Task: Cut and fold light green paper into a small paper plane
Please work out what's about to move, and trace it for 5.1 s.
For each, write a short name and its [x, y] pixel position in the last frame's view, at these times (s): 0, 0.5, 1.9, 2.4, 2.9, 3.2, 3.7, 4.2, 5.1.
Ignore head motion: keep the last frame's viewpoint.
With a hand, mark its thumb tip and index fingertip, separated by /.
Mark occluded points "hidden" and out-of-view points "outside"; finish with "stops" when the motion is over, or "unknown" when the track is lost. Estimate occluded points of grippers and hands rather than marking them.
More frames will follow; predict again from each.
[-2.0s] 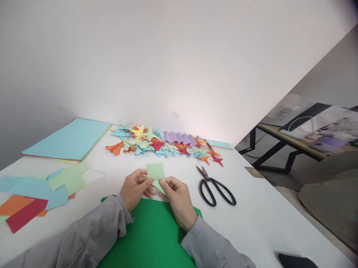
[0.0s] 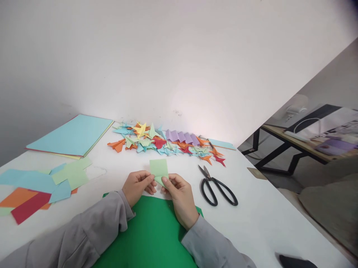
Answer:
left hand: [157, 175]/[156, 183] [157, 175]/[157, 185] [161, 182]/[157, 186] [160, 180]/[156, 187] [160, 180]/[155, 186] [160, 180]/[157, 186] [156, 179]/[151, 171] [158, 182]/[158, 176] [159, 181]/[159, 178]

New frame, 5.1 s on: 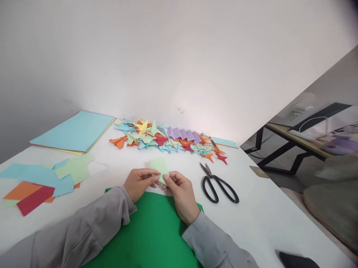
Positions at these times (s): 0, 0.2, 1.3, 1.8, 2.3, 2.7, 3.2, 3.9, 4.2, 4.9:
light green paper piece: [159, 168] [159, 168] [158, 170] [156, 175] [155, 172] [155, 170] [154, 169] [152, 166] [152, 166] [154, 170]
left hand: [160, 177]/[161, 174] [160, 178]/[161, 175] [165, 182]/[163, 179] [162, 180]/[157, 195] [160, 177]/[157, 191] [162, 175]/[156, 190] [158, 173]/[155, 187] [156, 169]/[155, 183] [156, 169]/[155, 183] [160, 174]/[156, 188]
right hand: [164, 175]/[163, 179] [164, 175]/[163, 180] [165, 175]/[165, 180] [163, 178]/[163, 182] [161, 177]/[159, 188] [160, 176]/[158, 187] [158, 175]/[166, 191] [161, 174]/[161, 185] [161, 176]/[161, 182] [160, 178]/[161, 188]

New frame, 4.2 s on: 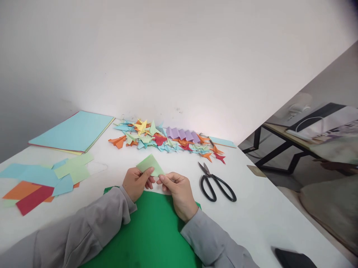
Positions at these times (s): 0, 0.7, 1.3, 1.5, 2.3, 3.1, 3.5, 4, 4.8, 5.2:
light green paper piece: [150, 165] [153, 169] [155, 168] [156, 167] [159, 169] [161, 170] [159, 168] stops
left hand: [155, 168]/[154, 182] [159, 173]/[155, 187] [162, 177]/[157, 185] [160, 176]/[153, 180] [155, 166]/[149, 179] [160, 174]/[152, 182] [157, 169]/[150, 178] [154, 167]/[149, 177] [155, 169]/[152, 169] [156, 170]/[150, 177]
right hand: [160, 175]/[160, 182] [159, 177]/[160, 187] [160, 176]/[161, 186] [158, 177]/[161, 187] [154, 181]/[156, 189] [156, 178]/[157, 189] [155, 177]/[153, 188] [152, 179]/[156, 188] [152, 181]/[161, 191] [150, 183]/[159, 193]

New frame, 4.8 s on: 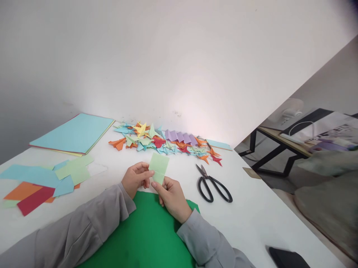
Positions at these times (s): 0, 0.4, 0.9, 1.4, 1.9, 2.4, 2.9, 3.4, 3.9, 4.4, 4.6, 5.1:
left hand: [155, 170]/[151, 170] [155, 171]/[150, 178] [151, 163]/[149, 173] [150, 165]/[154, 165] [155, 171]/[152, 168] [156, 173]/[156, 165] [156, 172]/[159, 169] [155, 169]/[156, 171] [157, 170]/[154, 173] [162, 180]/[160, 177] stops
right hand: [152, 181]/[161, 192] [150, 183]/[158, 193] [155, 180]/[160, 190] [164, 177]/[171, 163] [162, 186]/[154, 174] [161, 179]/[156, 178] [160, 180]/[160, 179] [157, 185]/[153, 177] [160, 178]/[158, 178] [161, 177]/[161, 177] stops

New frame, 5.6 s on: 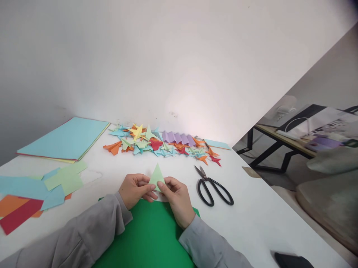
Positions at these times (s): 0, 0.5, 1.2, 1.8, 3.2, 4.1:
left hand: [159, 185]/[152, 185] [160, 190]/[158, 184] [158, 184]/[158, 190] [157, 184]/[157, 189] [157, 184]/[155, 193] [159, 187]/[155, 199]

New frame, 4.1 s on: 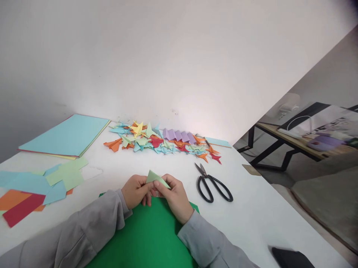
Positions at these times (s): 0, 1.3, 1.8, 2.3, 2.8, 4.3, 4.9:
left hand: [159, 183]/[155, 194] [158, 178]/[158, 188] [160, 181]/[157, 192] [159, 181]/[155, 191] [161, 186]/[155, 194] [158, 179]/[150, 187] [158, 180]/[153, 184]
right hand: [155, 182]/[159, 188] [160, 176]/[161, 185] [157, 180]/[160, 188] [157, 183]/[159, 188] [154, 184]/[162, 189] [159, 179]/[166, 190] [157, 181]/[158, 190]

